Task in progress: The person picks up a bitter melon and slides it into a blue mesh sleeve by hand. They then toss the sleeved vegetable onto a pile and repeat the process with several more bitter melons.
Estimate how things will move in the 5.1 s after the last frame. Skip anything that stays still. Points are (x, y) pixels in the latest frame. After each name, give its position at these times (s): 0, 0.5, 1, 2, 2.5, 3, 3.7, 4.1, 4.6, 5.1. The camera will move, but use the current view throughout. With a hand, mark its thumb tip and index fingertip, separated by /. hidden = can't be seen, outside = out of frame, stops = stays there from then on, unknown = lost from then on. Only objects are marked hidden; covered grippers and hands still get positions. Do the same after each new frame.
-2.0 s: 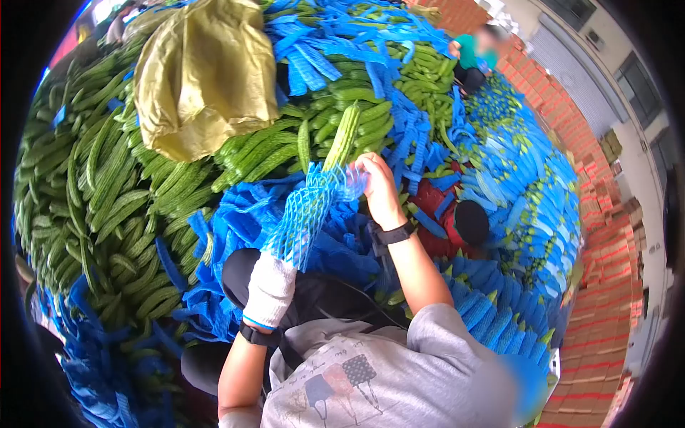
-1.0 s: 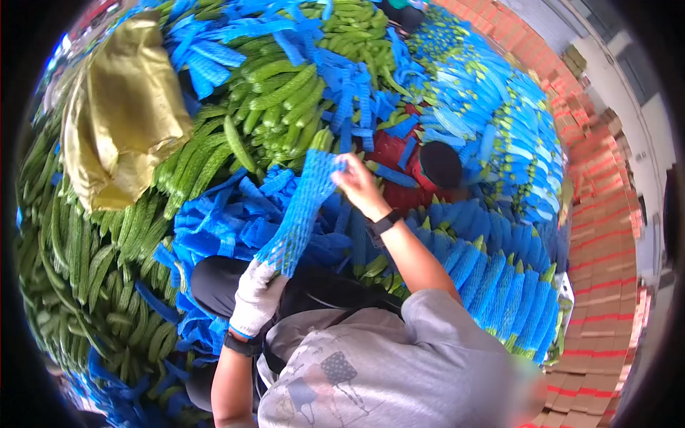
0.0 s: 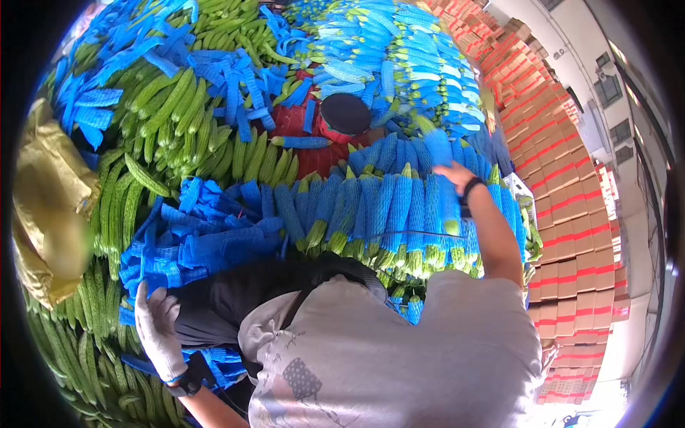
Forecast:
blue mesh sleeve: hidden hidden (133, 286) (164, 419) (138, 420) outside outside outside outside outside
green bitter melon: hidden hidden (154, 343) (154, 343) (154, 343) (154, 343) (167, 339) (91, 316) (98, 401) outside
left hand: (137, 306)/(142, 284) (143, 405)/(139, 385) outside outside outside outside outside outside/(142, 425) outside outside
right hand: (432, 168)/(438, 165) (292, 155)/(289, 147) (139, 278)/(137, 270) (157, 415)/(157, 411) outside outside (159, 333)/(161, 331) (108, 338)/(99, 328) outside/(112, 424) outside

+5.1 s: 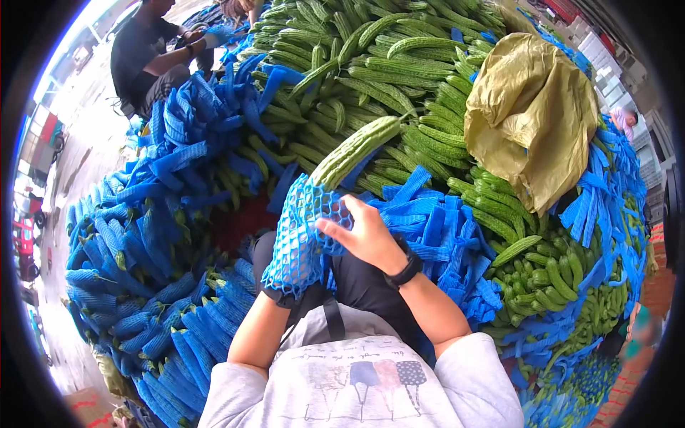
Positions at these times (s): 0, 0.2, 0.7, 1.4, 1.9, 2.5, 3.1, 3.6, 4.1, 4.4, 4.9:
blue mesh sleeve: (303, 235) (299, 235) (288, 192) (223, 235) (195, 356) (275, 400) hidden hidden hidden hidden hidden
green bitter melon: (348, 156) (336, 176) (288, 189) (210, 238) (191, 353) (275, 397) hidden hidden hidden hidden hidden
blue mesh sleeve: hidden hidden hidden hidden hidden hidden hidden (324, 181) (274, 198) (278, 214) (273, 222)
left hand: (322, 221)/(321, 186) (326, 229)/(327, 202) (274, 238)/(257, 207) (174, 272)/(192, 248) (188, 348)/(181, 346) (287, 402)/(272, 409) (229, 319)/(231, 320) (296, 180)/(288, 168) (299, 210)/(293, 190) (308, 226)/(296, 205) (299, 233)/(298, 210)
right hand: (322, 220)/(337, 216) (318, 194)/(324, 190) (335, 185)/(334, 185) (260, 235)/(245, 206) (248, 277)/(238, 262) (346, 183)/(342, 183) (342, 210)/(349, 197) (328, 194)/(322, 174) (312, 217)/(309, 206) (309, 224)/(301, 216) (308, 239)/(301, 223)

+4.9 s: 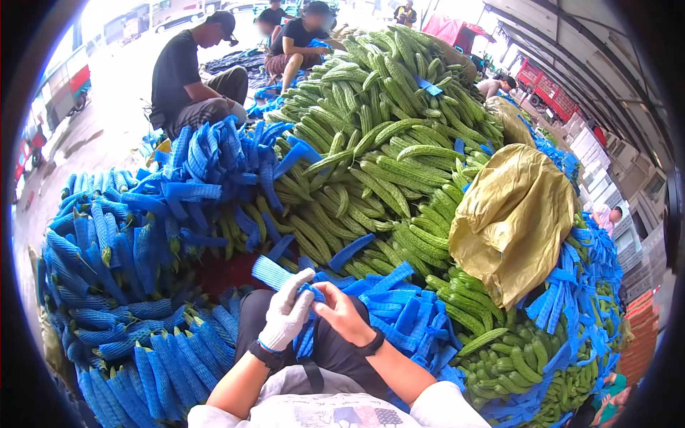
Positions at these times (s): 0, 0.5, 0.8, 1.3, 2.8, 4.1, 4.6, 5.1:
blue mesh sleeve: (287, 280) (321, 285) (337, 268) (288, 259) (301, 252) (278, 307) (311, 268) (302, 290)
green bitter melon: (342, 201) (342, 201) (342, 201) (342, 201) (350, 196) (298, 257) (302, 241) (310, 251)
left hand: (308, 295)/(311, 275) (319, 300)/(324, 279) (320, 300)/(321, 293) (306, 275)/(307, 270) (307, 225)/(311, 229) (312, 283)/(310, 263) (297, 324)/(303, 313) (273, 324)/(286, 319)
right hand: (312, 301)/(308, 287) (327, 274)/(325, 275) (316, 271)/(317, 267) (314, 282)/(309, 268) (351, 203)/(352, 209) (300, 280)/(309, 277) (341, 208)/(340, 216) (312, 247)/(313, 238)

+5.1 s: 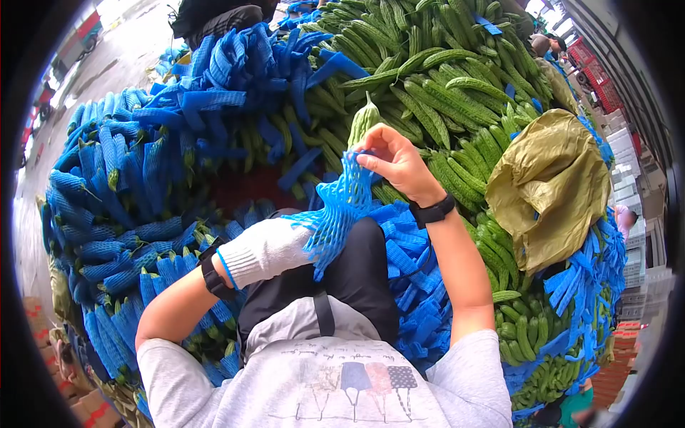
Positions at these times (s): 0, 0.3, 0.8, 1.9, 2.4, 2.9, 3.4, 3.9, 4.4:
blue mesh sleeve: (338, 212) (336, 221) (337, 213) (265, 188) (255, 183) (217, 183) (180, 266) (173, 415) hidden
green bitter melon: (354, 166) (351, 179) (343, 197) (272, 180) (254, 181) (221, 182) (182, 267) (161, 412) hidden
left hand: (297, 250)/(313, 246) (300, 255)/(313, 250) (295, 264)/(302, 256) (227, 237)/(227, 208) (199, 232)/(203, 202) (139, 220)/(159, 202) (171, 263)/(182, 259) (171, 413)/(162, 413) (177, 409)/(162, 408)
right hand: (359, 161)/(361, 151) (343, 174)/(353, 163) (349, 139)/(353, 132) (319, 177)/(316, 179) (327, 165)/(338, 154) (241, 216)/(246, 206) (235, 288)/(216, 268) (310, 203)/(306, 200) (393, 178)/(394, 174)

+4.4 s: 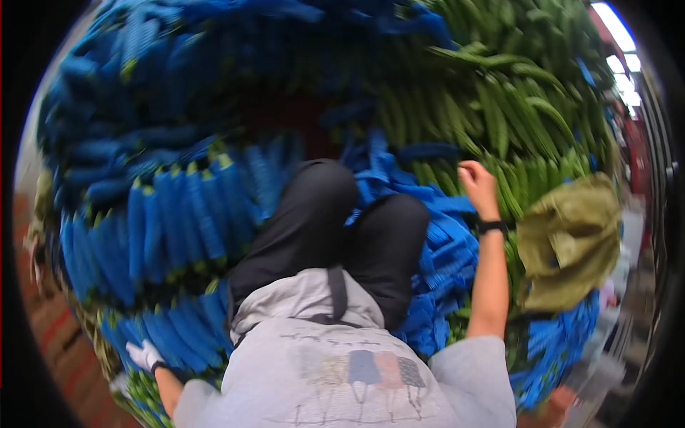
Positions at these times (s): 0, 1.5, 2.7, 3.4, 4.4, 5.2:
blue mesh sleeve: hidden (432, 160) (477, 173) (328, 100) (282, 122) (258, 142)
green bitter melon: hidden hidden hidden hidden (348, 60) (312, 18)
left hand: (140, 342)/(125, 339) (430, 157)/(434, 152) (440, 191)/(448, 184) (346, 89)/(352, 80) (304, 110)/(286, 99) (301, 113)/(295, 86)
right hand: (459, 172)/(460, 167) (447, 177)/(442, 171) (463, 153)/(464, 160) (332, 165)/(338, 164) (356, 64)/(350, 72) (307, 118)/(314, 114)

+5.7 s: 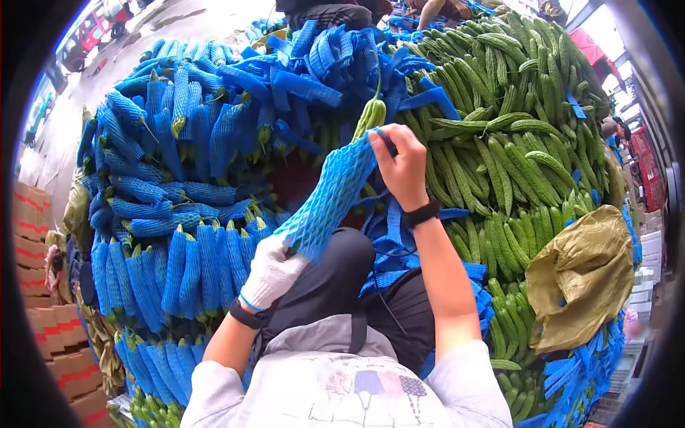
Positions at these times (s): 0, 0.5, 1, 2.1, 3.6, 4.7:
blue mesh sleeve: (330, 198) (325, 225) (303, 222) (129, 338) hidden hidden
green bitter melon: (340, 177) (342, 213) (306, 214) (126, 335) hidden hidden
blue mesh sleeve: hidden hidden hidden hidden (346, 197) (330, 196)
left hand: (308, 251)/(309, 232) (300, 269)/(303, 255) (287, 271)/(287, 254) (141, 344)/(120, 340) (331, 201)/(330, 194) (334, 196)/(331, 186)
right hand: (364, 141)/(374, 146) (342, 170)/(336, 155) (341, 178)/(349, 167) (303, 222)/(296, 213) (348, 194)/(350, 194) (338, 193)/(333, 194)

